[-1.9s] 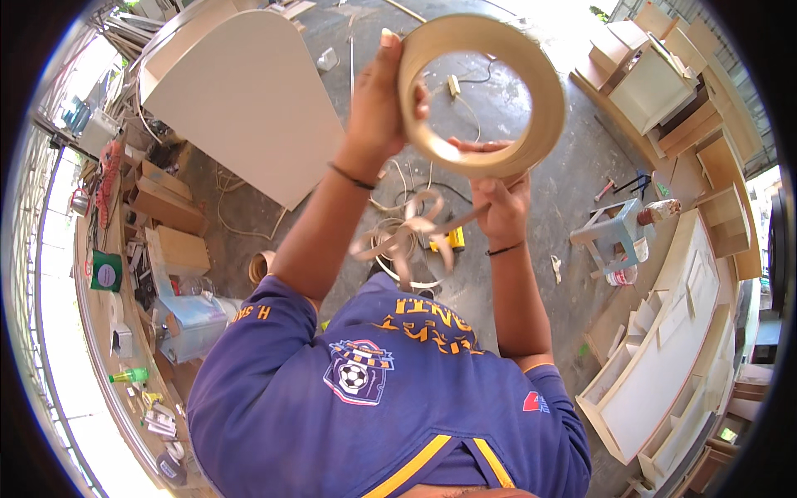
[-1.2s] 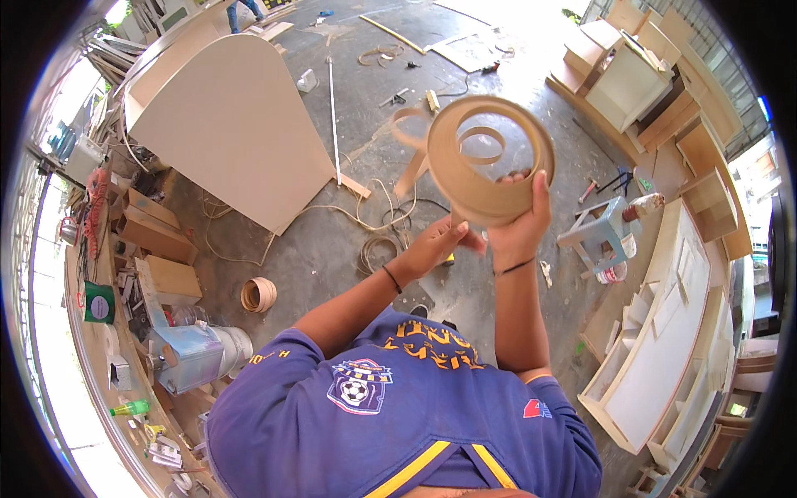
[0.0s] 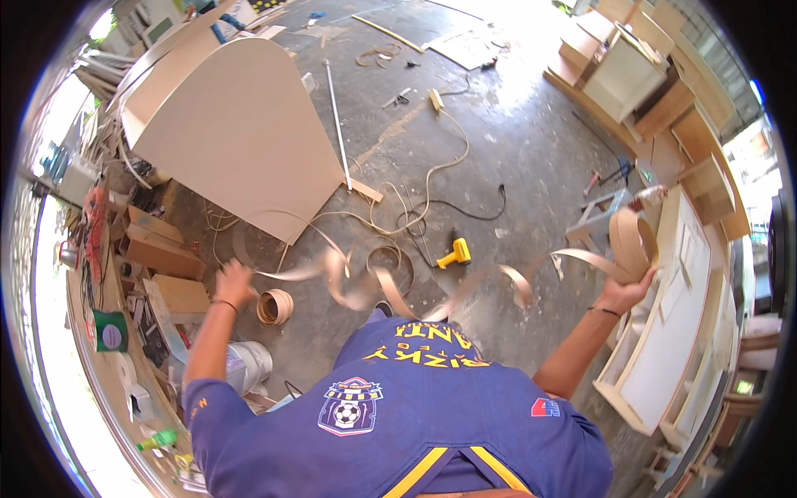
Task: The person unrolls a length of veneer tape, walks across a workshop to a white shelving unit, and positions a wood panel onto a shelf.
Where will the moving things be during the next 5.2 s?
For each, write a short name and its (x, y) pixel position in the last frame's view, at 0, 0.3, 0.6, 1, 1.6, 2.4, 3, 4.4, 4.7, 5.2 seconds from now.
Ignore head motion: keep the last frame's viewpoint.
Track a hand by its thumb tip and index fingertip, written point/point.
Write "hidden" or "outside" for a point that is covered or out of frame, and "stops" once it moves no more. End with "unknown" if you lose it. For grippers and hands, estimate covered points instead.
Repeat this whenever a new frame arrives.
large roll of tan veneer tape: (630, 245) (553, 198) (429, 269) (378, 266) (375, 208) (371, 188) (360, 231) (337, 211) (338, 220) (346, 237)
left hand: (251, 286)/(245, 271) (376, 247)/(368, 224) (422, 251)/(419, 215) (357, 241)/(359, 226) (306, 191)/(336, 199) (303, 176)/(335, 187) (355, 241)/(324, 198) (264, 199)/(299, 193) (276, 199)/(309, 200) (298, 203)/(318, 194)
right hand: (655, 267)/(647, 248) (584, 224)/(573, 215) (430, 293)/(439, 271) (401, 276)/(404, 234) (418, 252)/(422, 229) (413, 249)/(419, 204) (398, 245)/(415, 203) (362, 248)/(377, 221) (354, 260)/(369, 236) (357, 274)/(379, 254)

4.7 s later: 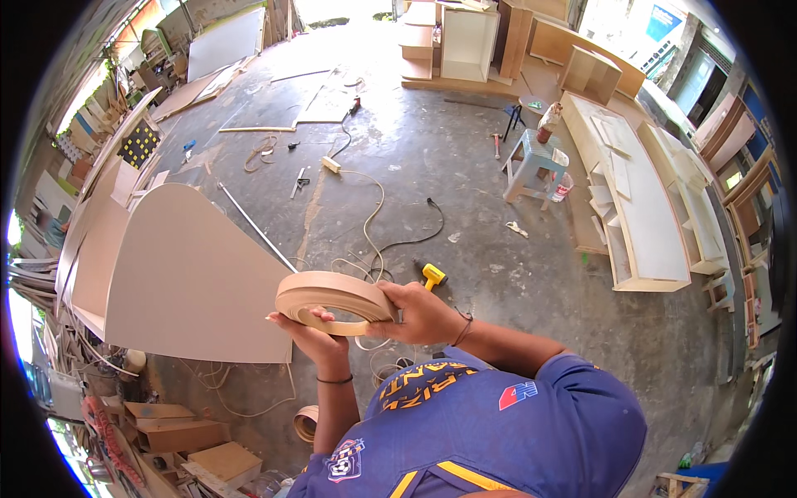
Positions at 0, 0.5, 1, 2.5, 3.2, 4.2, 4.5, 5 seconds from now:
large roll of tan veneer tape: (336, 303) (355, 309) (337, 301) (389, 285) (384, 267) (368, 226) (355, 199) (328, 164)
left hand: (270, 317)/(299, 303) (298, 306)/(306, 291) (250, 291)/(291, 278) (320, 274)/(339, 258) (317, 274)/(355, 262) (307, 235)/(335, 232) (306, 188)/(316, 197) (289, 168)/(308, 171)
right hand: (373, 325)/(372, 298) (386, 332)/(391, 305) (377, 341)/(364, 298) (427, 311)/(415, 299) (422, 308)/(424, 278) (413, 224)/(404, 220) (396, 188)/(382, 164) (361, 159)/(368, 134)

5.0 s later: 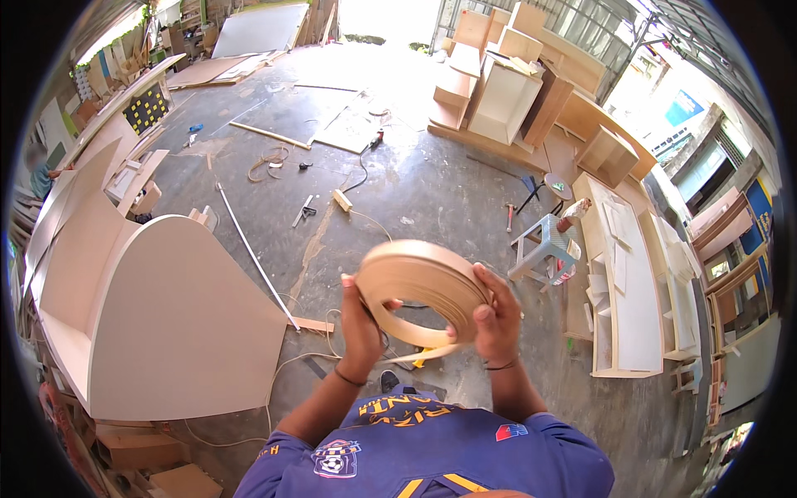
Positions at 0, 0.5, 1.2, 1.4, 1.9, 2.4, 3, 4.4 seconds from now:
large roll of tan veneer tape: (422, 294) (366, 259) (359, 313) (364, 260) (351, 301) (356, 317) (362, 311) (336, 287)
left hand: (365, 277)/(386, 284) (297, 244)/(325, 265) (310, 251)/(332, 273) (302, 240)/(331, 255) (299, 242)/(321, 262) (335, 257)/(347, 269) (330, 257)/(344, 271) (292, 257)/(320, 268)
right hand: (475, 314)/(478, 271) (418, 330)/(453, 276) (396, 339)/(415, 286) (390, 340)/(447, 280) (403, 330)/(424, 274) (395, 324)/(408, 275) (396, 329)/(414, 277) (358, 328)/(397, 274)

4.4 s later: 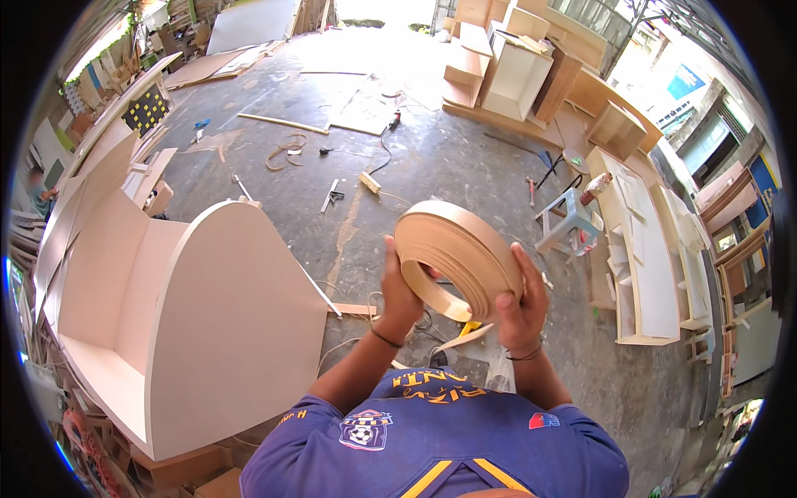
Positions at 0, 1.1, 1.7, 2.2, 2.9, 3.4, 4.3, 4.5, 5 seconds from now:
large roll of tan veneer tape: (457, 261) (454, 255) (452, 271) (453, 276) (459, 259) (434, 268) (473, 253) (447, 224) (345, 169)
left hand: (394, 237)/(423, 246) (377, 215)/(406, 235) (379, 216)/(411, 233) (380, 222)/(412, 229) (367, 245)/(365, 221) (360, 278)/(392, 274) (422, 226)/(438, 241) (393, 203)/(415, 218) (300, 168)/(320, 171)
right hand: (499, 295)/(523, 243) (505, 294)/(520, 249) (494, 296)/(503, 248) (499, 282)/(501, 245) (523, 270)/(532, 239) (506, 252)/(497, 233) (507, 242)/(501, 232) (490, 227)/(482, 217) (387, 158)/(382, 159)

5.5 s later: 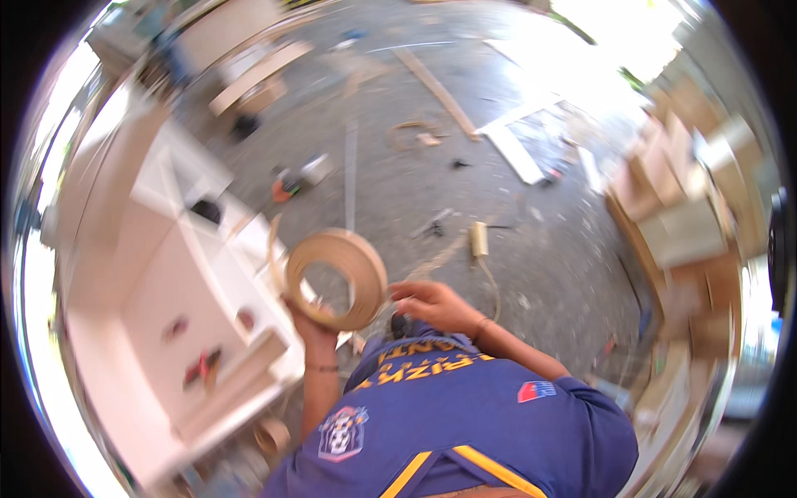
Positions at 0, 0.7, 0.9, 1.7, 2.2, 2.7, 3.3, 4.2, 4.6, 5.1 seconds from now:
large roll of tan veneer tape: (335, 279) (215, 246) (196, 275) (177, 305) hidden hidden hidden hidden hidden hidden
left hand: (281, 296)/(302, 283) (206, 299)/(208, 276) (207, 302)/(191, 290) (169, 319)/(175, 350) (309, 146)/(297, 144) (358, 139)/(350, 145) (477, 72)/(472, 77) (506, 82)/(501, 83) (546, 69)/(544, 71) (571, 65)/(567, 67)
right hand: (405, 303)/(394, 288) (426, 226)/(419, 225) (446, 239)/(445, 239) (425, 223)/(429, 223) (436, 195)/(437, 201) (491, 158)/(488, 164) (534, 150)/(533, 154) (612, 89)/(611, 91) (635, 28)/(636, 27) (641, 26)/(641, 24)

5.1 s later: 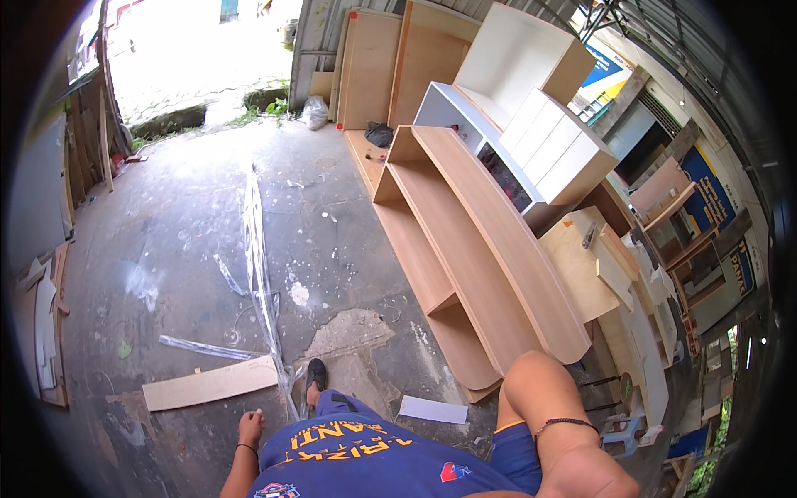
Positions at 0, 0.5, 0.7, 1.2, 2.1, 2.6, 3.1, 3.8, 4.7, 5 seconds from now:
left hand: (259, 411)/(261, 417) (229, 371)/(224, 377) (234, 318)/(233, 324) (231, 302)/(227, 306) (218, 300)/(215, 306) (219, 301)/(217, 307) (217, 293)/(214, 297) (217, 299)/(215, 300) (342, 326)/(334, 327) (386, 346)/(377, 343)
right hand: outside (371, 455)/outside outside (73, 188)/(65, 178) unknown

